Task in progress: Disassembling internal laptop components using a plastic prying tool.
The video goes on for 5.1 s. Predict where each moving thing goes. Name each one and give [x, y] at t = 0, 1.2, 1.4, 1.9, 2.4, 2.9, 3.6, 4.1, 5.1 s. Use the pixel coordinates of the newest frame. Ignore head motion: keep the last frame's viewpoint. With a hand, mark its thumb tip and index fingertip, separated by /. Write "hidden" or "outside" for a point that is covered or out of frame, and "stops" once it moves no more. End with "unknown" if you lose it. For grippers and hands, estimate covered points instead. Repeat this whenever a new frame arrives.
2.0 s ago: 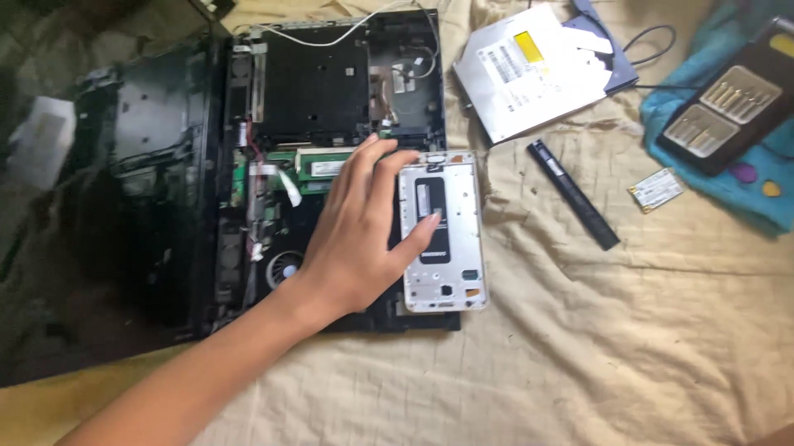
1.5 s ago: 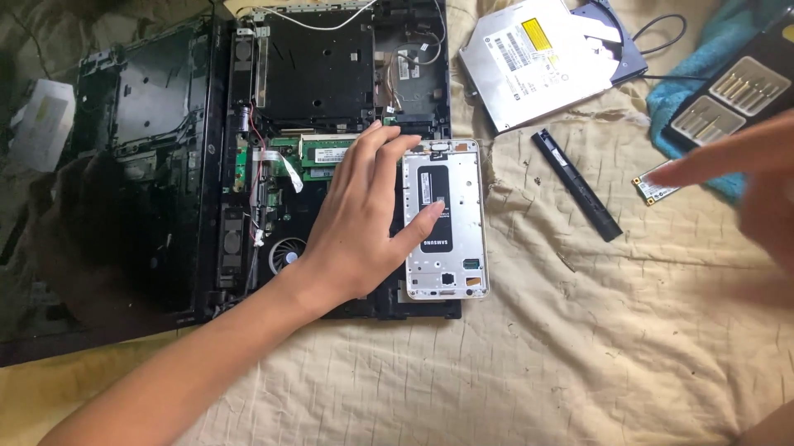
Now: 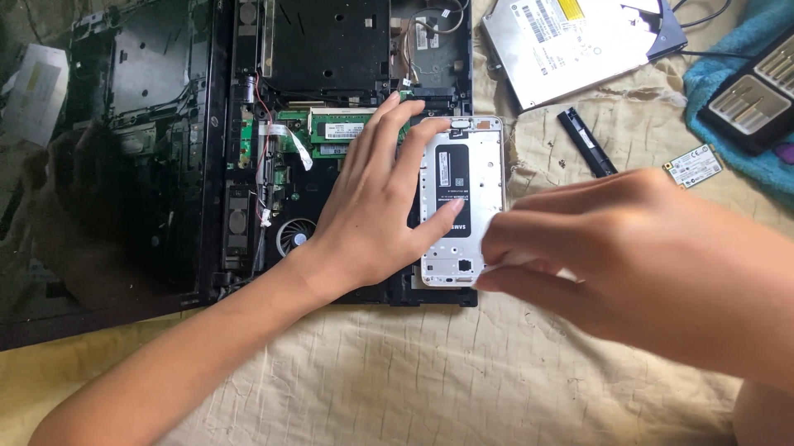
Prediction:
white precision screwdriver: [502, 265] [648, 122] [621, 125] [614, 125] [616, 126] [617, 123] [617, 122] [615, 123] [649, 105]
tiny dark screw: [551, 144] [551, 144] [551, 144] [551, 144] [551, 144] [551, 144] [551, 144] [551, 144] [574, 137]
left hand: [455, 205]/[441, 123] [430, 180]/[444, 123] [429, 181]/[442, 123] [428, 181]/[443, 124] [429, 182]/[442, 125] [438, 184]/[442, 125] stops
right hand: [496, 285]/[510, 275] [634, 123]/[623, 130] [610, 123]/[605, 121] [601, 116]/[604, 115] [604, 117]/[601, 114] [603, 120]/[602, 115] [606, 122]/[606, 112] [603, 122]/[603, 115] [632, 108]/[624, 101]

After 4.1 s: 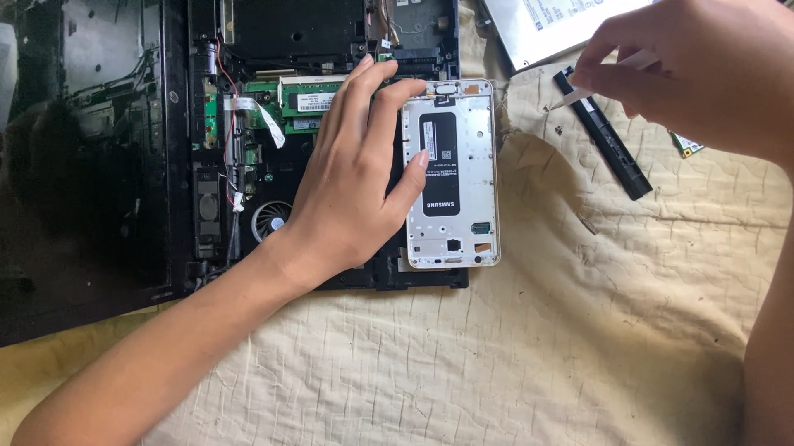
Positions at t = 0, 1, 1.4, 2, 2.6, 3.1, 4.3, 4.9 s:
white precision screwdriver: [608, 78] [645, 56] [561, 101] [517, 126] [518, 128] [518, 129] [520, 130] [502, 106]
tiny dark screw: [547, 109] [564, 95] [477, 137] [445, 157] [447, 162] [446, 162] [447, 161] [422, 133]
left hand: [420, 156]/[418, 86] [416, 151]/[422, 87] [446, 169]/[440, 130] [452, 177]/[437, 164] [451, 174]/[434, 173] [451, 175]/[434, 175] [448, 169]/[433, 171] [427, 142]/[417, 138]
right hand: [595, 77]/[595, 69] [627, 60]/[618, 53] [544, 93]/[528, 100] [511, 121]/[498, 131] [503, 129]/[492, 132] [502, 132]/[493, 139] [496, 142]/[496, 142] [480, 91]/[478, 103]

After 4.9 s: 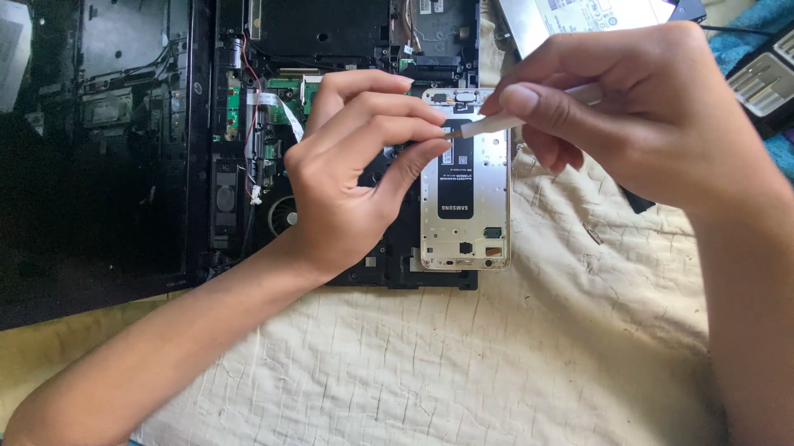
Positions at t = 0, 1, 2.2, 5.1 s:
silver Samsung phone frame: [465, 180] [465, 180] [465, 180] [443, 180]
white precision screwdriver: [527, 114] [489, 120] [620, 62] hidden
tiny dark screw: [445, 136] [408, 144] [489, 120] hidden
left hand: [451, 145]/[443, 140] [456, 156]/[438, 119] [470, 178]/[426, 92] [389, 129]/[405, 97]
right hand: [507, 98]/[502, 110] [501, 83]/[480, 114] [596, 63]/[592, 57] unknown

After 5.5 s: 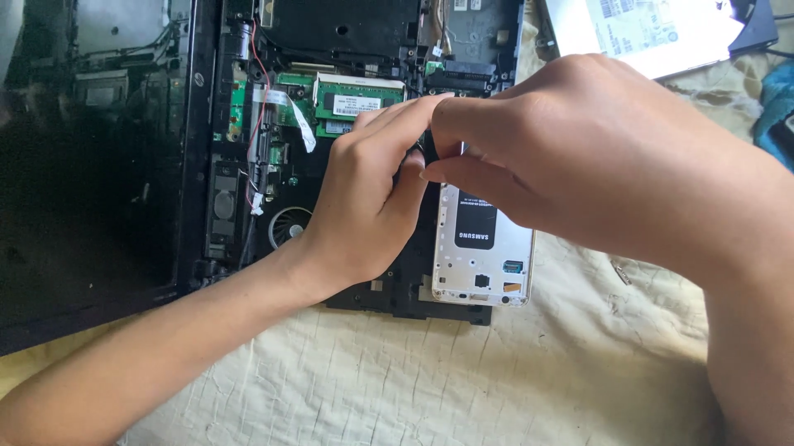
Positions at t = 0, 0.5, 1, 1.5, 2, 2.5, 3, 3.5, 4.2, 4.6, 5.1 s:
silver Samsung phone frame: [486, 208] [487, 210] [486, 207] [500, 208] [505, 209] [504, 208] [508, 209] [515, 208] [546, 205] stops
left hand: [412, 168]/[460, 101] [407, 173]/[432, 161] [408, 175]/[434, 164] [410, 173]/[452, 145] [406, 167]/[443, 169] [406, 168]/[441, 168] [411, 167]/[448, 165] [413, 170]/[456, 154] [414, 173]/[461, 142] [429, 170]/[475, 152] [431, 173]/[473, 158]
right hand: [463, 169]/[491, 165] [460, 159]/[459, 141] [457, 181]/[479, 164] [479, 190]/[479, 166] [473, 201]/[495, 164] [468, 199]/[489, 170] [477, 204]/[490, 184] [468, 193]/[502, 193] [479, 187]/[505, 173] [537, 221]/[535, 224] [538, 219]/[524, 223]

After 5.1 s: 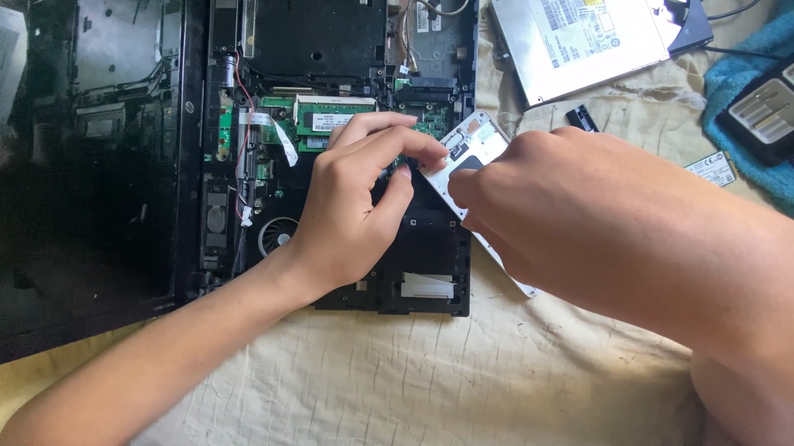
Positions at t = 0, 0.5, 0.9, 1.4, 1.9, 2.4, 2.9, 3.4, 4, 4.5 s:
silver Samsung phone frame: [506, 203] [507, 201] [505, 201] [504, 202] [499, 197] [487, 175] [490, 176] [487, 177] stops
left hand: [402, 178]/[440, 162] [404, 176]/[439, 159] [404, 175]/[437, 161] [401, 176]/[437, 162] [404, 177]/[434, 173] [407, 185]/[421, 194] [399, 177]/[435, 174] [413, 157]/[430, 141] [406, 149]/[419, 126] [418, 183]/[445, 163]
right hand: [504, 216]/[494, 220] [489, 216]/[494, 222] [494, 219]/[496, 224] [499, 223]/[501, 222] [496, 217]/[505, 223] [489, 207]/[501, 220] stops

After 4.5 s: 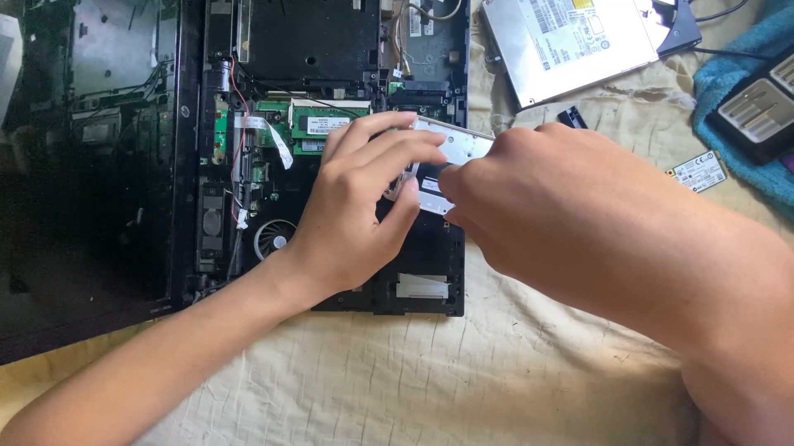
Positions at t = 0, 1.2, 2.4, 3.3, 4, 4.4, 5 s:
silver Samsung phone frame: [476, 183] [484, 179] [479, 174] [478, 174] [483, 172] [480, 166] [475, 183]
white precision screwdriver: hidden hidden [475, 198] [463, 193] [712, 148] [606, 166] [603, 168]
left hand: [412, 186]/[438, 166] [418, 200]/[434, 175] [423, 198]/[434, 168] [424, 197]/[434, 169] [427, 192]/[446, 157] [452, 220]/[451, 117] [455, 233]/[444, 139]
right hand: [479, 213]/[489, 219] [472, 191]/[493, 212] [486, 214]/[480, 188] [472, 208]/[462, 190] [667, 133]/[688, 113] [587, 167]/[604, 148] [582, 172]/[597, 150]

